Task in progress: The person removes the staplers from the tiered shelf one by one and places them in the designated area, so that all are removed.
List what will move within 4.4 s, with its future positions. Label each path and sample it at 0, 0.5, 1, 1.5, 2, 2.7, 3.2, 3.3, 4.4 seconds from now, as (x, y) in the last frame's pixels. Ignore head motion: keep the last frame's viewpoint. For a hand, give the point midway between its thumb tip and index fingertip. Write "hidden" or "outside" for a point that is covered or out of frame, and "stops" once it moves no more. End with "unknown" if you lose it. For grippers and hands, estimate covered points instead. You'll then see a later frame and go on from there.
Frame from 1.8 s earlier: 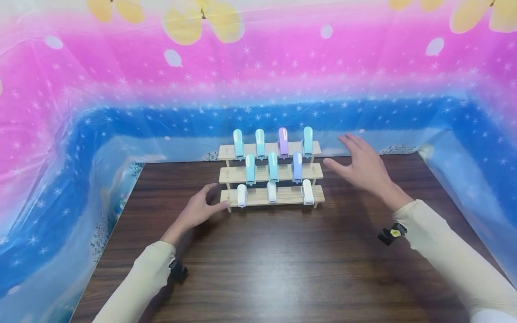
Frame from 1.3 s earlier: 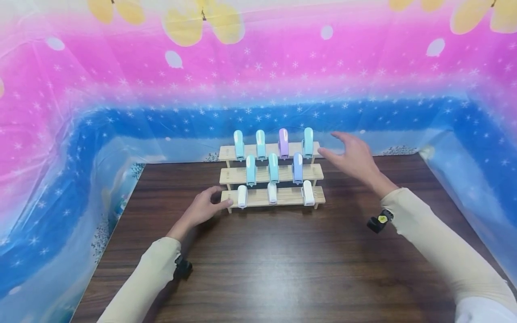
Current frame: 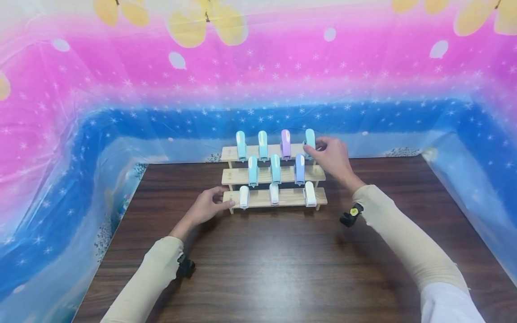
mint green stapler: (310, 142) (312, 141) (320, 137) (331, 134) (343, 139) (341, 155) (338, 167) (338, 168) (337, 178)
right hand: (300, 147) (302, 146) (310, 142) (320, 138) (332, 142) (332, 157) (329, 166) (329, 168) (329, 176)

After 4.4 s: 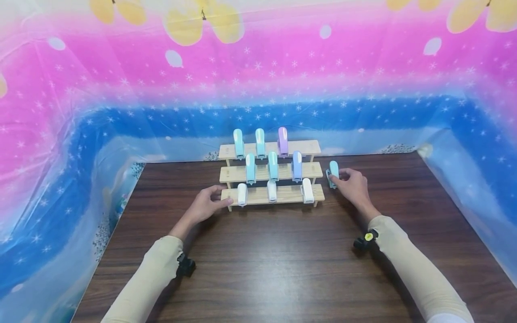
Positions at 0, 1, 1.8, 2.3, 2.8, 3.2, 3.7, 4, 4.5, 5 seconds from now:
purple stapler: (283, 140) (283, 140) (283, 140) (283, 140) (283, 139) (283, 139) (283, 140) (285, 139) (289, 133) (296, 130)
right hand: (326, 173) (330, 151) (299, 136) (282, 140) (277, 141) (276, 144) (276, 144) (278, 143) (281, 139) (288, 137)

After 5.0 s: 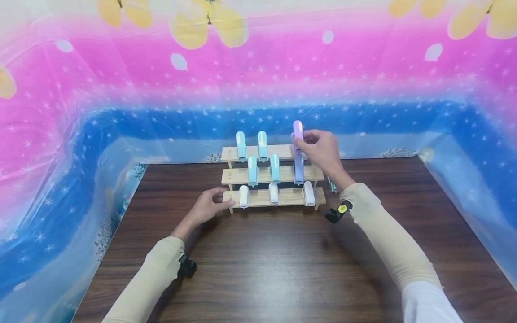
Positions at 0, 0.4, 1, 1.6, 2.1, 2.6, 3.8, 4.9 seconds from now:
purple stapler: (298, 133) (311, 133) (335, 138) (349, 146) (355, 158) (354, 169) (349, 177) (348, 175)
right hand: (290, 139) (302, 139) (326, 143) (340, 150) (347, 160) (346, 170) (341, 176) (330, 145)

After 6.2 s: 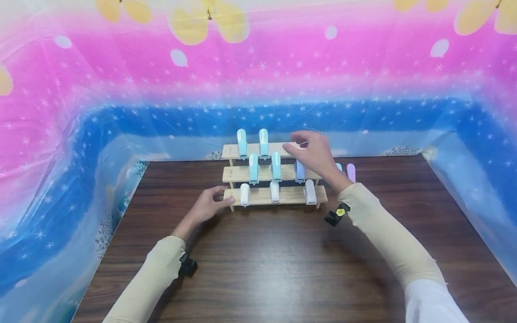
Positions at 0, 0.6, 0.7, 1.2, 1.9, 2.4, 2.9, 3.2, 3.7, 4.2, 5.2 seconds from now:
mint green stapler: (263, 142) (263, 142) (263, 142) (263, 141) (263, 141) (264, 139) (266, 134) (274, 132) (289, 130) (311, 129) (346, 135)
right hand: (280, 142) (265, 140) (264, 140) (259, 143) (256, 145) (258, 143) (260, 138) (266, 137) (282, 136) (303, 133) (335, 138)

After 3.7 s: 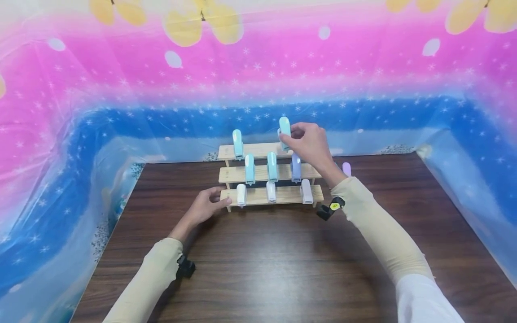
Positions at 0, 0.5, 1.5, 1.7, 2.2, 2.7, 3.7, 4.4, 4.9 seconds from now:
mint green stapler: (284, 130) (306, 129) (341, 135) (348, 138) (360, 147) (365, 159) (360, 174) stops
right hand: (277, 136) (298, 133) (330, 138) (337, 140) (351, 148) (356, 158) (352, 171) (352, 168) (351, 148)

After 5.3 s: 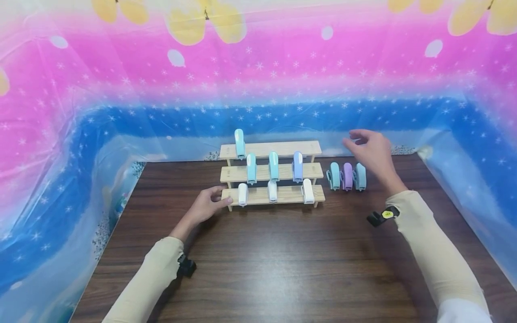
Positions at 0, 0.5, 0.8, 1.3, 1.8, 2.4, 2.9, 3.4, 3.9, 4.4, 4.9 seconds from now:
mint green stapler: (239, 143) (239, 143) (239, 143) (239, 143) (239, 143) (239, 143) (240, 142) (239, 142) (240, 142) (240, 140) (246, 130)
right hand: (336, 137) (309, 130) (293, 130) (266, 137) (246, 140) (239, 143) (236, 145) (234, 145) (234, 147) (236, 146) (240, 138)

